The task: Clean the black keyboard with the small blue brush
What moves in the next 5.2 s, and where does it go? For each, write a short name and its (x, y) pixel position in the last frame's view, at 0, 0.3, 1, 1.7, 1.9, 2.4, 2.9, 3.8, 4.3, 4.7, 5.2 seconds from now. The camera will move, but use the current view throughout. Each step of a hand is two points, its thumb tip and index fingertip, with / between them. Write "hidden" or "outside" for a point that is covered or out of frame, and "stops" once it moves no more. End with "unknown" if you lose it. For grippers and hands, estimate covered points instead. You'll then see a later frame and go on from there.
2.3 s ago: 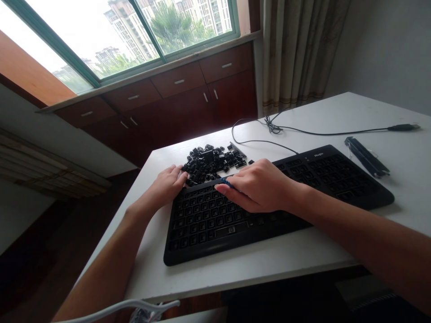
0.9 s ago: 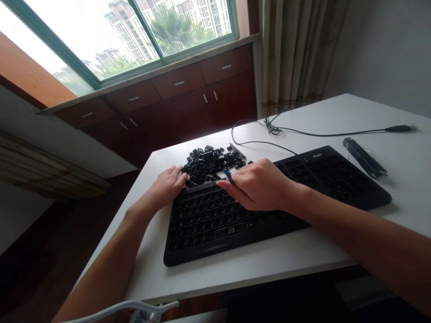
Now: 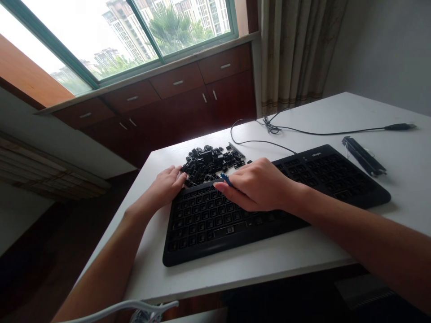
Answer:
small blue brush: (227, 180) (227, 180) (229, 181) (230, 174) (230, 180) (231, 179) (231, 177) (231, 174) (231, 177) (229, 180) (224, 194)
right hand: (220, 190)/(241, 193) (221, 190)/(239, 191) (219, 189)/(237, 191) (221, 182)/(238, 184) (217, 188)/(232, 184) (220, 184)/(236, 188) (220, 182)/(237, 185) (221, 180)/(241, 185) (219, 184)/(237, 184) (220, 186)/(237, 187) (223, 198)/(235, 193)

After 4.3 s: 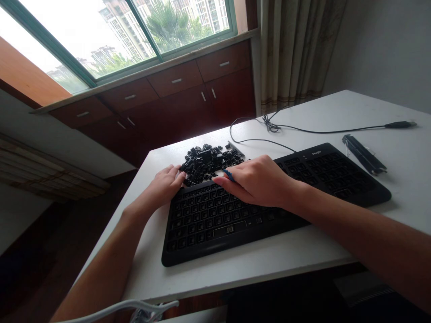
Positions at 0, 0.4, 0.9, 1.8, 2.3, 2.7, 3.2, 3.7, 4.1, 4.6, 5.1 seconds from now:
small blue brush: (230, 176) (228, 179) (223, 193) (226, 178) (228, 170) (229, 176) (227, 174) (229, 177) (228, 173) (228, 176) (225, 179)
right hand: (218, 183)/(236, 183) (218, 185)/(236, 186) (222, 197)/(234, 192) (216, 186)/(236, 188) (219, 178)/(240, 182) (219, 184)/(241, 189) (219, 182)/(238, 185) (220, 185)/(239, 189) (220, 181)/(239, 185) (219, 183)/(238, 186) (218, 186)/(235, 187)

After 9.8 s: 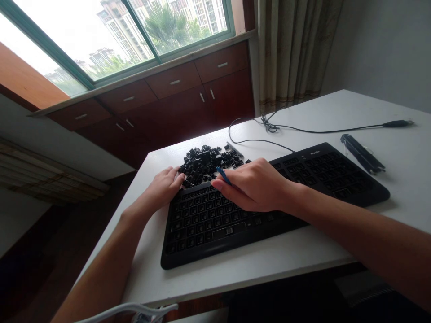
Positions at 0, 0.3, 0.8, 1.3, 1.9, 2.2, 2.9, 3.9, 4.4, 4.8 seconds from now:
right hand: (217, 187)/(230, 188) (218, 188)/(234, 190) (217, 192)/(236, 193) (218, 191)/(238, 194) (218, 190)/(237, 192) (218, 191)/(238, 192) (218, 192)/(237, 193) (217, 195)/(238, 196) (218, 187)/(236, 190) (218, 192)/(238, 193)

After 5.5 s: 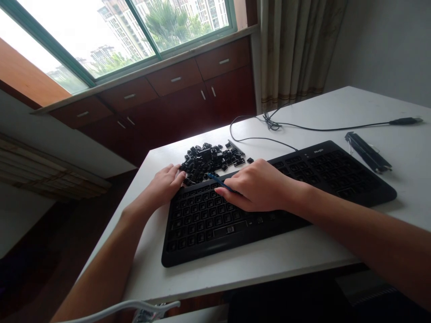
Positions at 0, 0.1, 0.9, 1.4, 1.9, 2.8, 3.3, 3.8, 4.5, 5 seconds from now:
small blue brush: (220, 181) (220, 181) (227, 176) (226, 176) (227, 178) (226, 181) (226, 181) (221, 187) (221, 185) (221, 189)

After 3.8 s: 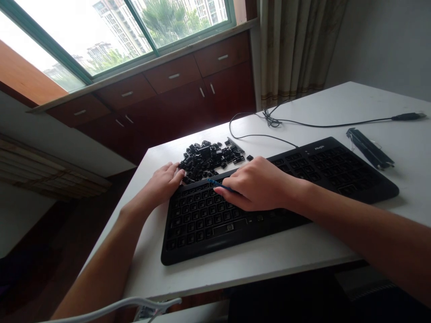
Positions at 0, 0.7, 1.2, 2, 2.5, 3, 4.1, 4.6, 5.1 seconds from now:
small blue brush: (220, 185) (220, 183) (220, 187) (227, 182) (227, 173) (235, 181) (225, 169) (224, 173) (224, 178)
right hand: (221, 193)/(237, 191) (221, 191)/(236, 190) (223, 193)/(237, 192) (216, 189)/(233, 189) (217, 180)/(236, 182) (213, 186)/(225, 181) (218, 180)/(236, 182) (217, 184)/(237, 186) (219, 186)/(236, 187)

